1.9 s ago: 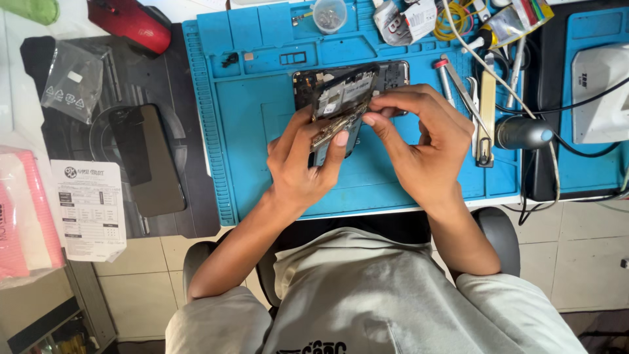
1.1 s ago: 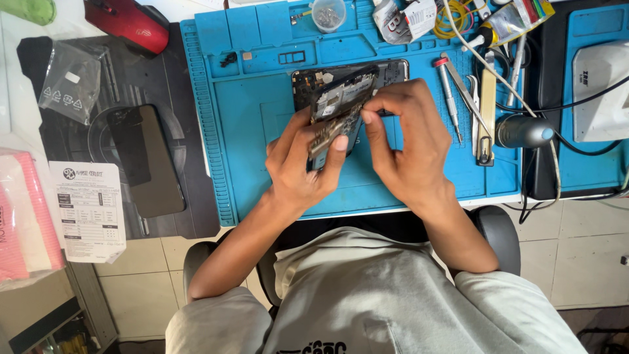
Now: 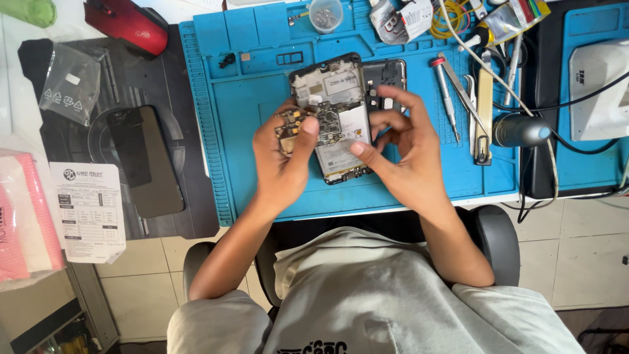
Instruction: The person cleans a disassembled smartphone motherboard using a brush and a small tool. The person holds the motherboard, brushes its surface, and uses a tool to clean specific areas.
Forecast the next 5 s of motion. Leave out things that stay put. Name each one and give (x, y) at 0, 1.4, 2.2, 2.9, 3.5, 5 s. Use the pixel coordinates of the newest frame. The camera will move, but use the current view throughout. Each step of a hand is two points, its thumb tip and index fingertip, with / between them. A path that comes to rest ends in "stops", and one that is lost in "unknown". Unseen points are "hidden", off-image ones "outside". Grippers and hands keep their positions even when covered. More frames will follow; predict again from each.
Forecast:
smartphone motherboard: (309, 128) (262, 150) (341, 148) (364, 148) (377, 152) (377, 152)
phone frame with battery: (334, 118) (239, 35) (237, 49) (237, 49) (230, 55) (308, 148)
left hand: (313, 121)/(315, 132) (278, 133)/(287, 132) (342, 157)/(342, 121) (355, 163)/(353, 111) (227, 94)/(188, 12) (302, 197)/(221, 71)
right hand: (354, 144)/(381, 91) (252, 12)/(253, 4) (282, 60)/(275, 44) (415, 251)/(409, 234) (419, 54)/(419, 31) (387, 127)/(423, 53)

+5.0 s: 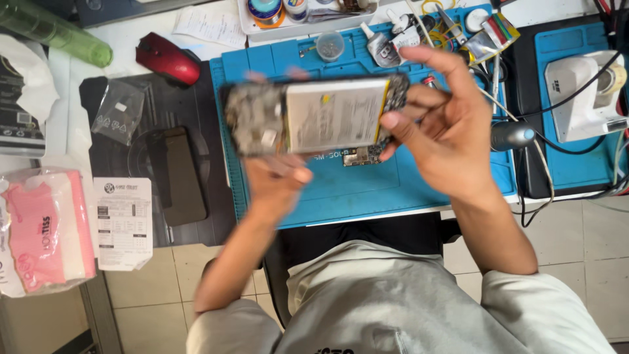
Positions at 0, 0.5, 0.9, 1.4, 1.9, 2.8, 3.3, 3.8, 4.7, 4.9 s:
phone frame with battery: (316, 116) (322, 139) (337, 137) (338, 139) (338, 136) (323, 129) (326, 133) (329, 138) (327, 141) (325, 130)
small dark phone sub-board: (396, 95) hidden hidden hidden hidden (381, 102) hidden hidden (385, 112) (385, 108)
left hand: (315, 171)/(251, 79) (367, 138)/(367, 126) (377, 133)/(361, 103) (381, 135)/(364, 105) (382, 137)/(366, 106) (365, 140)/(362, 128) (368, 146)/(366, 134) (375, 142)/(364, 115) (371, 144)/(364, 126) (365, 146)/(362, 134)
right hand: (385, 115)/(408, 51) (378, 100)/(383, 87) (383, 103)/(387, 87) (388, 101)/(396, 95) (387, 112)/(397, 98) (389, 105)/(398, 94) (386, 109)/(392, 96) (391, 106)/(393, 97) (397, 109)/(403, 99) (387, 121)/(401, 94)

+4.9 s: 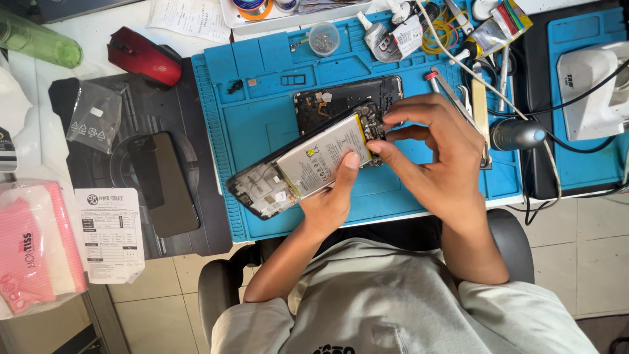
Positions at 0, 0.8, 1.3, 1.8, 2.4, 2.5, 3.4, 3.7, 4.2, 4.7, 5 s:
phone frame with battery: (307, 158) (320, 176) (321, 179) (323, 177) (318, 170) (317, 170) (285, 145) (270, 138) (269, 152) (291, 123) (292, 118)
small dark phone sub-board: (372, 123) (376, 129) (374, 128) (377, 127) (379, 125) (381, 126) (399, 99) (386, 92) (384, 99) stops
left hand: (351, 161)/(348, 146) (365, 163)/(345, 132) (364, 163)/(344, 134) (367, 162)/(347, 130) (368, 160)/(358, 128) (367, 160)/(356, 127) (316, 143)/(302, 123) (302, 138)/(288, 115) (292, 191)/(287, 129) (318, 163)/(310, 126) (320, 156)/(307, 119)
right hand: (375, 142)/(390, 116) (378, 141)/(397, 123) (376, 142)/(391, 118) (379, 138)/(391, 118) (382, 135)/(394, 118) (382, 136)/(395, 118) (408, 109)/(417, 102) (395, 103)/(397, 94) (408, 95)/(413, 90) (558, 238)/(553, 219) (594, 302)/(591, 273)

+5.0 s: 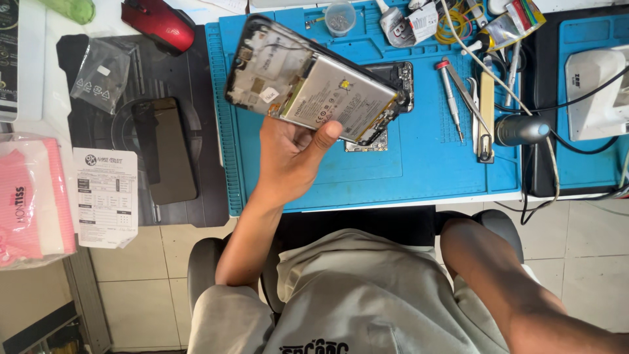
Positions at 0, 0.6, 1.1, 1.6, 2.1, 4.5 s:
smartphone motherboard: (369, 144) (369, 144) (369, 144) (368, 137) (368, 140) (361, 110)
phone frame with battery: (314, 83) (243, 74) (253, 85) (262, 87) (268, 81) (268, 81)
left hand: (338, 126)/(326, 90) (251, 91)/(228, 52) (257, 100)/(230, 71) (263, 106)/(236, 82) (332, 133)/(315, 85) (348, 136)/(357, 88)
right hand: (606, 283)/(605, 255) outside (378, 163)/(383, 125) (382, 156)/(385, 119) (386, 159)/(390, 117) unknown

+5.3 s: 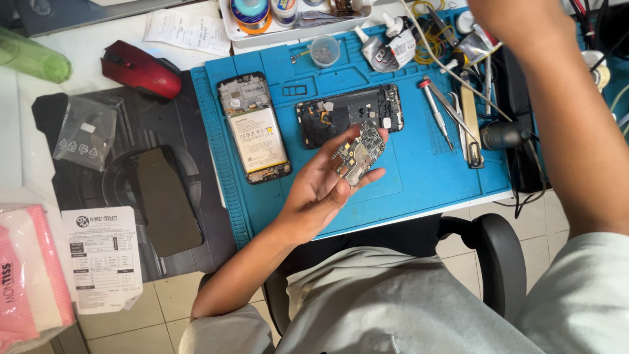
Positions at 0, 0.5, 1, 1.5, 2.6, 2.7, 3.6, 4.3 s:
smartphone motherboard: (359, 154) (357, 142) (358, 143) (354, 144) (368, 151) stops
small black brush: hidden hidden (383, 148) (376, 146) (379, 162) (384, 142) (383, 154) (375, 150)
left hand: (348, 185)/(359, 126) (344, 175)/(351, 118) (350, 175)/(352, 118) (350, 180)/(348, 121) (354, 186)/(358, 118) (354, 182)/(361, 126) (352, 179)/(375, 136) (347, 173)/(373, 133)

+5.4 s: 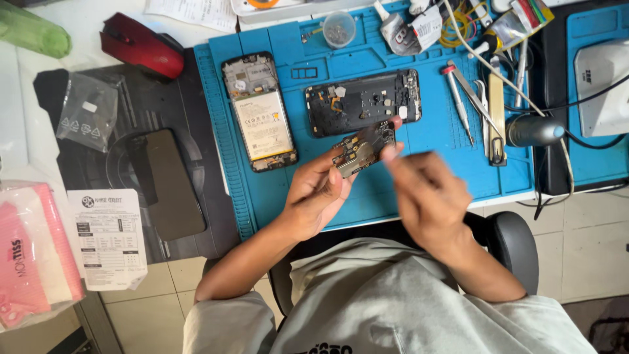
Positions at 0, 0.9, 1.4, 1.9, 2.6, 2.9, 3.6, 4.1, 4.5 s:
smartphone motherboard: (364, 148) (342, 140) (349, 154) (345, 156) (338, 141) (341, 144) (344, 142) (348, 145) (342, 141)
small black brush: (378, 144) hidden hidden hidden (337, 160) (340, 152) (343, 140) (343, 144) (353, 144)
left hand: (337, 177)/(370, 138) (317, 161)/(351, 123) (320, 175)/(355, 127) (312, 183)/(347, 131) (328, 179)/(339, 114) (325, 182)/(341, 120) (330, 179)/(345, 118) (332, 182)/(352, 123) (328, 178)/(343, 121)
right hand: (400, 169)/(390, 149) (495, 225)/(511, 234) unknown

